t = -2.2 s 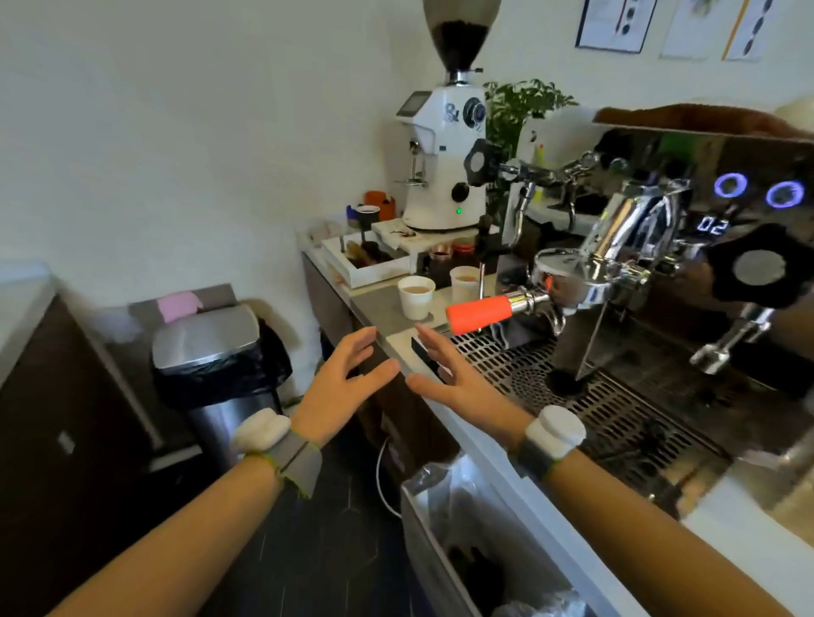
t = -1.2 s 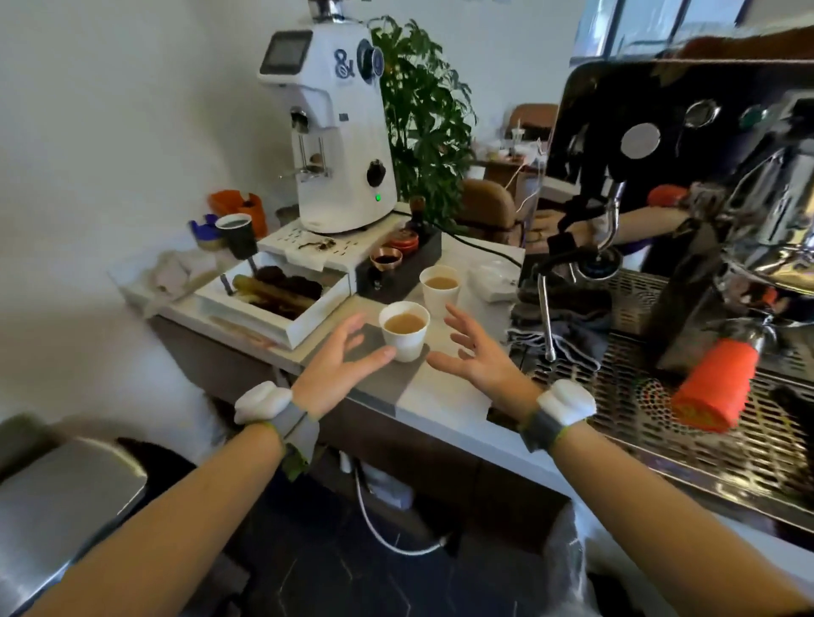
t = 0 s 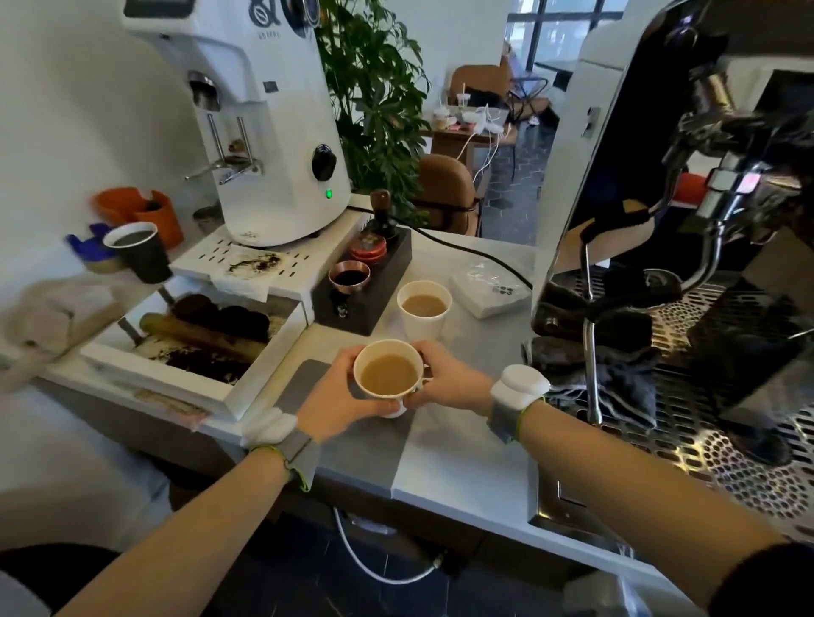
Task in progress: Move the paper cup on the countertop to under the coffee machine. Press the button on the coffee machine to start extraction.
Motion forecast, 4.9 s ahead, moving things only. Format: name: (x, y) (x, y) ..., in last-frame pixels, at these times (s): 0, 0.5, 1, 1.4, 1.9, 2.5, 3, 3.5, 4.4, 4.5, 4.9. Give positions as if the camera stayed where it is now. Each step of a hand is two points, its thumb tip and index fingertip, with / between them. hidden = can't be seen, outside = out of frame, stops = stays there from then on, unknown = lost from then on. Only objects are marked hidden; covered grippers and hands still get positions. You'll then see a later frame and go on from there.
white paper cup of coffee: (389, 375) (394, 354) (474, 411) (639, 480) outside outside outside stops
left hand: (397, 408)/(374, 347) (410, 390)/(380, 315) (489, 454)/(456, 350) (647, 527)/(610, 401) outside/(789, 416) outside outside/(760, 372) outside unknown
right hand: (395, 403)/(393, 353) (408, 388)/(412, 323) (482, 440)/(496, 359) (640, 509)/(667, 420) outside outside outside outside unknown

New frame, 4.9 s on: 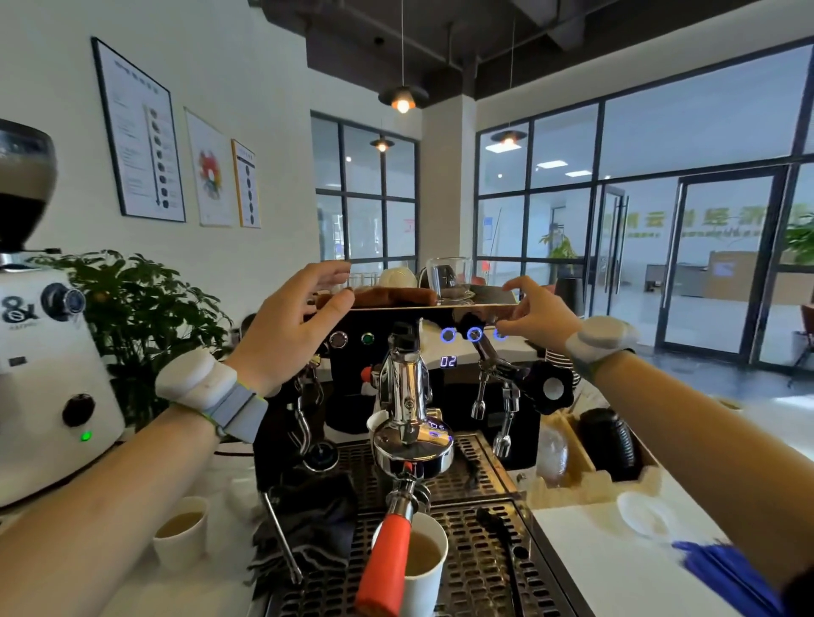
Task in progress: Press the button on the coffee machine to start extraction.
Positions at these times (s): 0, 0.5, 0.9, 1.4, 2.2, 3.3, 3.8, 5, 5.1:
left hand: (350, 295)/(353, 268) (351, 303)/(360, 279) (350, 306)/(362, 286) (349, 305)/(363, 287) (345, 302)/(357, 287) (347, 302)/(361, 284) (354, 291)/(364, 278) (365, 521)/(345, 449) (367, 550)/(346, 465)
right hand: (497, 327)/(500, 293) (501, 332)/(502, 294) (502, 327)/(506, 297) (502, 327)/(507, 298) (502, 327)/(507, 298) (499, 329)/(506, 299) (469, 309)/(480, 272) (446, 563)/(468, 446) (439, 583)/(460, 466)

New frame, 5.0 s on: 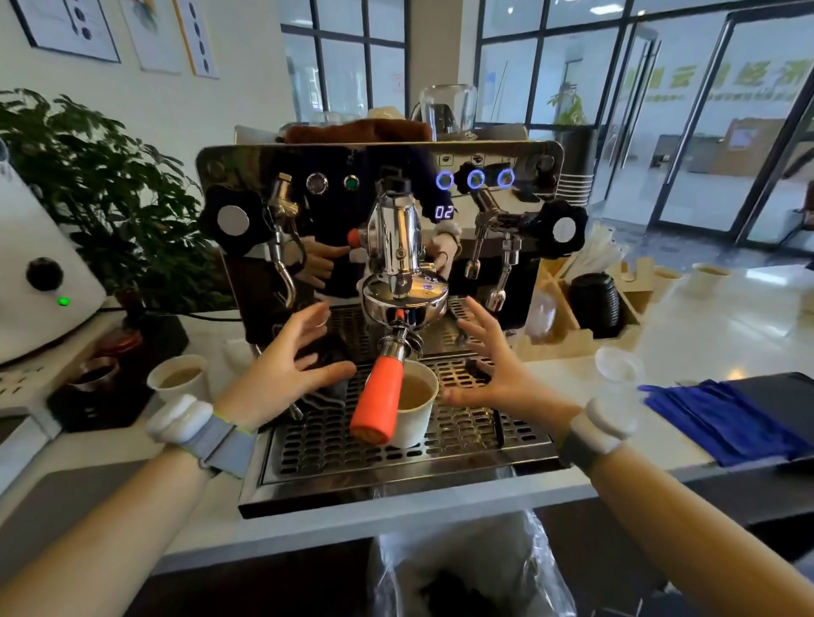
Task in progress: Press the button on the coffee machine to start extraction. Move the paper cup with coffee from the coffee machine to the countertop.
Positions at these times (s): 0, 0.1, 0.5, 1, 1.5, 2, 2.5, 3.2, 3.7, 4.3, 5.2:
white paper cup of coffee: (408, 402) (408, 402) (409, 400) (410, 399) (416, 412) (506, 450) (704, 448) outside outside (762, 298) (714, 304)
left hand: (356, 363)/(333, 301) (360, 388)/(336, 317) (392, 433)/(374, 362) (405, 426)/(389, 374) (412, 450)/(393, 384) (506, 496)/(481, 418) (717, 500)/(669, 417) outside outside/(797, 316) (778, 312)/(745, 285) (738, 313)/(699, 293)
right hand: (436, 398)/(462, 297) (430, 414)/(453, 317) (412, 434)/(414, 373) (407, 431)/(411, 376) (413, 447)/(420, 388) (507, 490)/(519, 427) (708, 486)/(702, 421) outside outside (768, 313)/(758, 290) (719, 319)/(702, 299)

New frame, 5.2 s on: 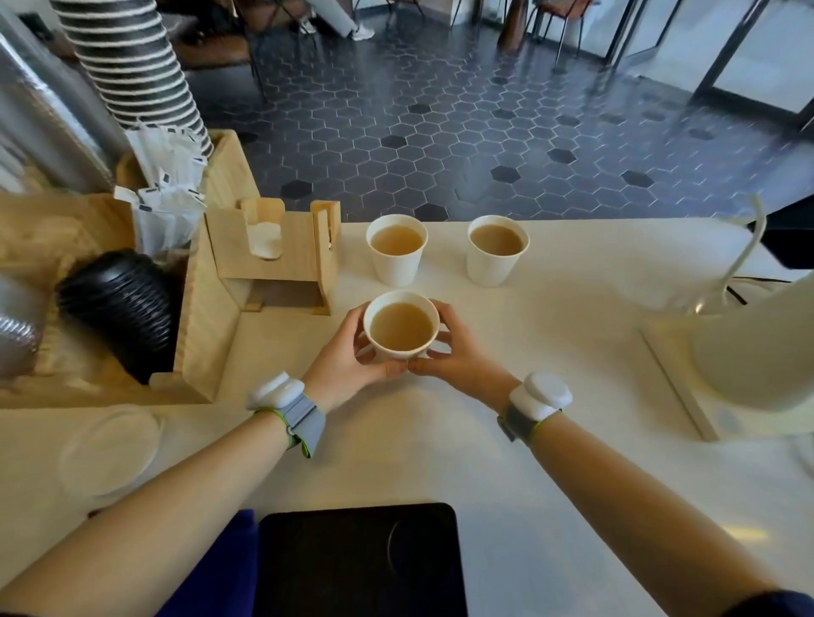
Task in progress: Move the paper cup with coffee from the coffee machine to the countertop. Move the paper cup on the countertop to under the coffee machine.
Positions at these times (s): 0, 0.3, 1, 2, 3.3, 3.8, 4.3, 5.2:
left hand: (411, 364)/(387, 301) (397, 366)/(351, 288) (59, 446)/outside unknown
right hand: (401, 359)/(415, 305) (403, 362)/(427, 292) (93, 431)/(144, 278) unknown

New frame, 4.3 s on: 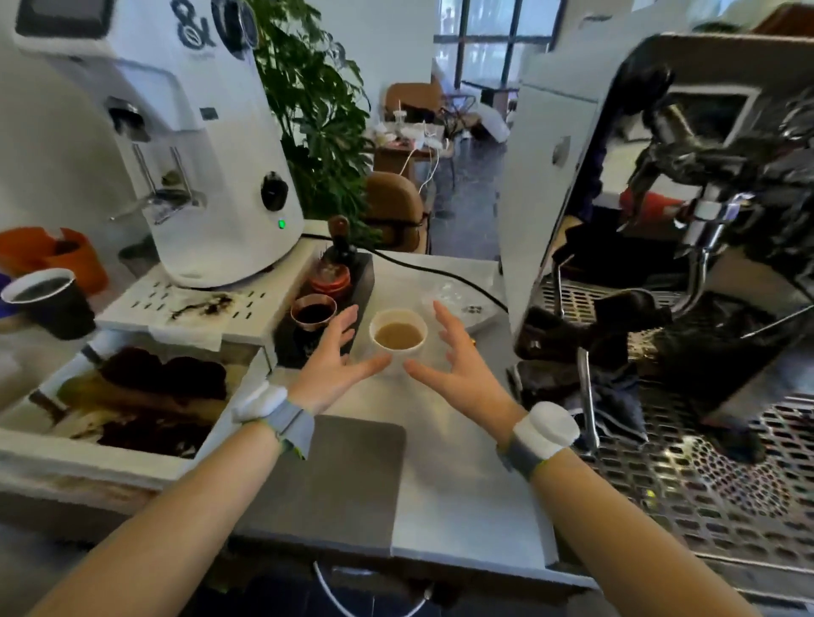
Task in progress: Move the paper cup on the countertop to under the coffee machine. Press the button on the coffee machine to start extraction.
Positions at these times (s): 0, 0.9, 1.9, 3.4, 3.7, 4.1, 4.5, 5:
white paper cup of coffee: (398, 340) (400, 337) (474, 388) (813, 485) (783, 474) outside stops
left hand: (390, 355)/(357, 303) (397, 357)/(387, 320) (449, 423)/(462, 351) (792, 517)/(769, 443) (720, 460)/(703, 420) (727, 480)/(717, 396) outside outside
right hand: (400, 360)/(432, 301) (402, 363)/(420, 329) (464, 421)/(514, 368) outside outside outside outside outside

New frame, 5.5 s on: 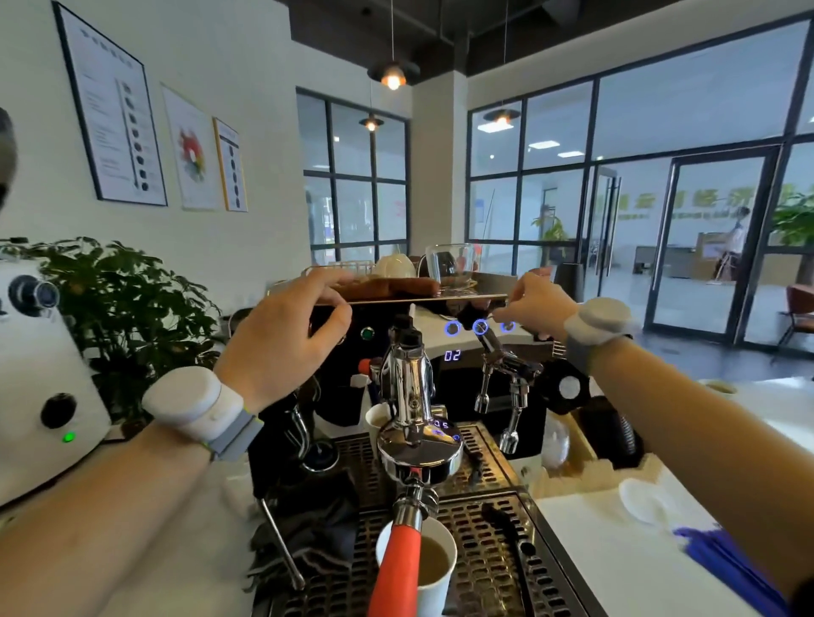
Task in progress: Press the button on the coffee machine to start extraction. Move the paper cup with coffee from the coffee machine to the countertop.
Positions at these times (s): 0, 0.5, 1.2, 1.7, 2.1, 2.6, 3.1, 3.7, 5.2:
left hand: (350, 308)/(357, 277) (350, 313)/(357, 286) (348, 316)/(358, 298) (347, 315)/(357, 297) (346, 316)/(357, 296) (347, 317)/(359, 298) (352, 319)/(363, 301) (355, 316)/(361, 290) (381, 567)/(359, 496)
right hand: (495, 314)/(511, 309) (503, 327)/(523, 318) (504, 321)/(527, 294) (507, 321)/(524, 299) (508, 320)/(523, 299) (506, 321)/(527, 291) (503, 320)/(524, 304) (475, 302)/(490, 285) (439, 600)/(451, 481)

